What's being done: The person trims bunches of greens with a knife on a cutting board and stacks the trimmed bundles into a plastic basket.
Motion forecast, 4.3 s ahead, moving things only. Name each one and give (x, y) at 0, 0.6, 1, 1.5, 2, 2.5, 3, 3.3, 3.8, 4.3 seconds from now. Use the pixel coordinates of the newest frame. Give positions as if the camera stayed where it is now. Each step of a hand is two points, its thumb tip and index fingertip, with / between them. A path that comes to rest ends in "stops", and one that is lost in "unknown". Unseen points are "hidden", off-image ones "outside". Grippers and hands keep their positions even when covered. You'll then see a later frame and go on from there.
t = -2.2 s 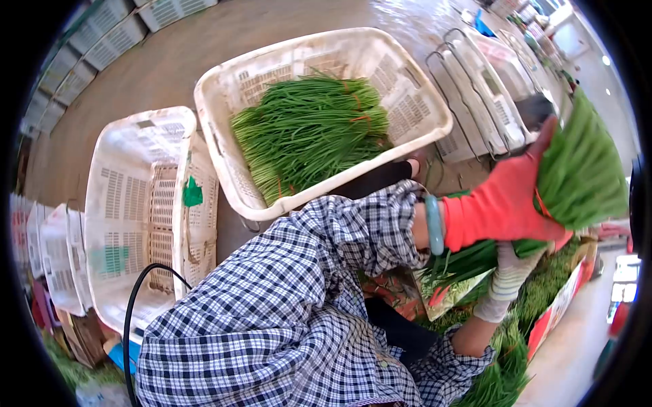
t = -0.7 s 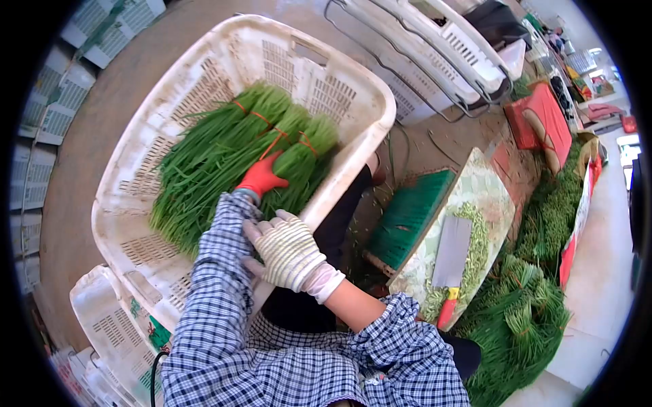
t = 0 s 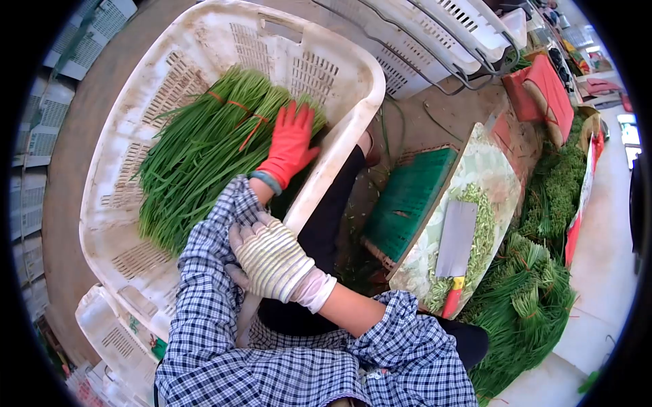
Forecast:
tied bunch of green chives: hidden hidden (447, 387) (447, 387) (450, 390) outside (482, 380) (477, 322) (455, 310) hidden
left hand: (310, 145)/(307, 112) (287, 140)/(297, 122) (269, 140)/(276, 119) (237, 165)/(234, 133) (282, 200)/(272, 148) (447, 341)/(464, 321) (466, 349)/(477, 345) (444, 341)/(450, 314) (411, 328)/(415, 304) unknown
right hand: (234, 265)/(234, 228) (233, 273)/(237, 260) (418, 335)/(441, 314) (438, 392)/(429, 393) (441, 382)/(433, 389) outside/(464, 398) outside/(436, 388) (466, 342)/(477, 308) (479, 317)/(478, 291) (554, 365)/(568, 358)

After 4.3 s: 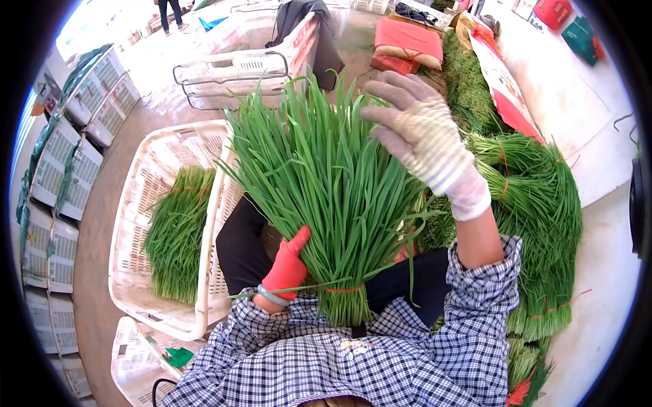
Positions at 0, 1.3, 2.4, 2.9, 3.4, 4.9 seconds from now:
tied bunch of green chives: hidden (318, 193) (307, 199) (304, 195) (332, 198) (330, 179)
right hand: (385, 128)/(373, 107) (382, 126)/(404, 77) (397, 199)/(397, 179) (371, 201)/(360, 181) (387, 231)/(398, 218) (436, 169)/(477, 122)

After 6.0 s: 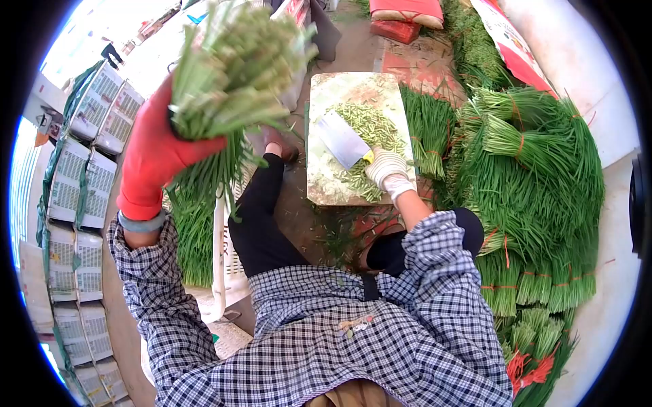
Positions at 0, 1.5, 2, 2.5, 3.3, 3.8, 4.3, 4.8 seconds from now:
tied bunch of green chives: (219, 107) (281, 178) (275, 180) (275, 181) (272, 182) (267, 174) (259, 174) (258, 185)
cleaver with red and yellow handle: (349, 142) (368, 179) (359, 178) (354, 169) (351, 164) (355, 144) (357, 134) (355, 148)
left hand: (220, 138)/(199, 70) (338, 181)/(335, 149) (342, 182)/(335, 162) (342, 179)/(334, 162) (339, 182)/(335, 160) (340, 175)/(335, 144) (332, 177)/(328, 135) (333, 168)/(331, 140)
right hand: (372, 166)/(375, 155) (376, 217)/(375, 197) (369, 222)/(370, 205) (361, 199)/(366, 194) (359, 194)/(367, 199) (368, 161)/(373, 160) (344, 176)/(347, 165) (370, 181)/(377, 171)

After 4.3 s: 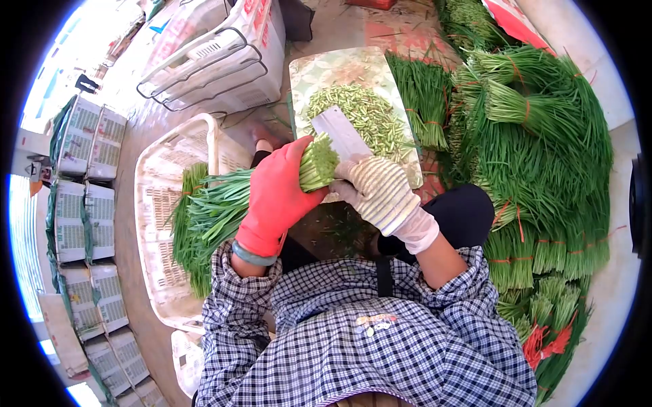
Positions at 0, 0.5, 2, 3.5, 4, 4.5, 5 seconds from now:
tied bunch of green chives: (244, 198) (251, 197) (228, 217) (281, 176) (307, 185) stops
left hand: (325, 185)/(313, 139) (328, 162)/(320, 134) (331, 222)/(332, 206) (298, 212)/(285, 188) (313, 211)/(302, 189) (318, 213)/(306, 189) (318, 213)/(304, 188)
right hand: (338, 184)/(340, 169) (370, 171)/(376, 157) (303, 191)/(269, 142) (296, 176)/(300, 167) (319, 195)/(315, 191) (372, 114)/(364, 100) (336, 194)/(347, 189)

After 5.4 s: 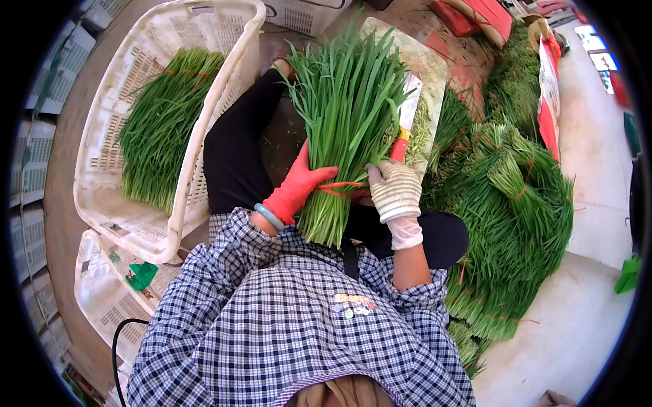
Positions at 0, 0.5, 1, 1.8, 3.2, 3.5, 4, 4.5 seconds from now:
right hand: (367, 167)/(380, 175) (363, 171)/(363, 164) (359, 161)/(360, 156) (349, 187)/(355, 182) (427, 169)/(424, 169) (379, 152)/(380, 157) (411, 222)/(413, 211) (398, 185)/(397, 188)

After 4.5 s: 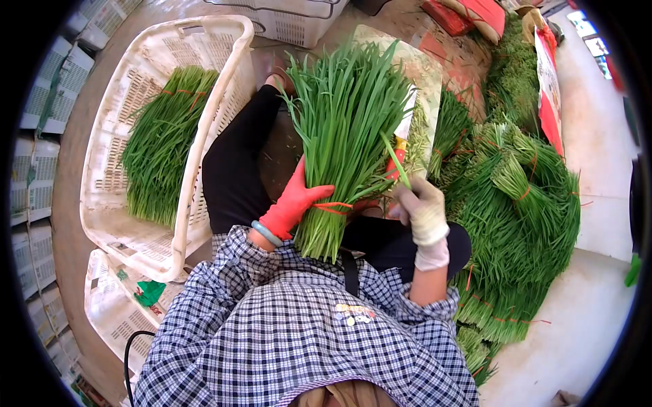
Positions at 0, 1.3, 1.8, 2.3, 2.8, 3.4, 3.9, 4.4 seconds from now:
tied bunch of green chives: (341, 148) (336, 124) (353, 106) (407, 141) (370, 132) (353, 132) (328, 123) (330, 112)
left hand: (331, 190)/(321, 150) (287, 148)/(286, 139) (366, 189)/(356, 136) (329, 238)/(340, 196) (344, 200)/(345, 179) (329, 185)/(332, 166) (267, 97)/(301, 90) (304, 147)/(316, 131)
right hand: (393, 197)/(392, 200) (406, 141)/(424, 127) (371, 191)/(381, 159) (413, 177)/(388, 156) (413, 164)/(400, 151) (448, 149)/(436, 135) (416, 192)/(431, 165) (514, 171)/(549, 124)

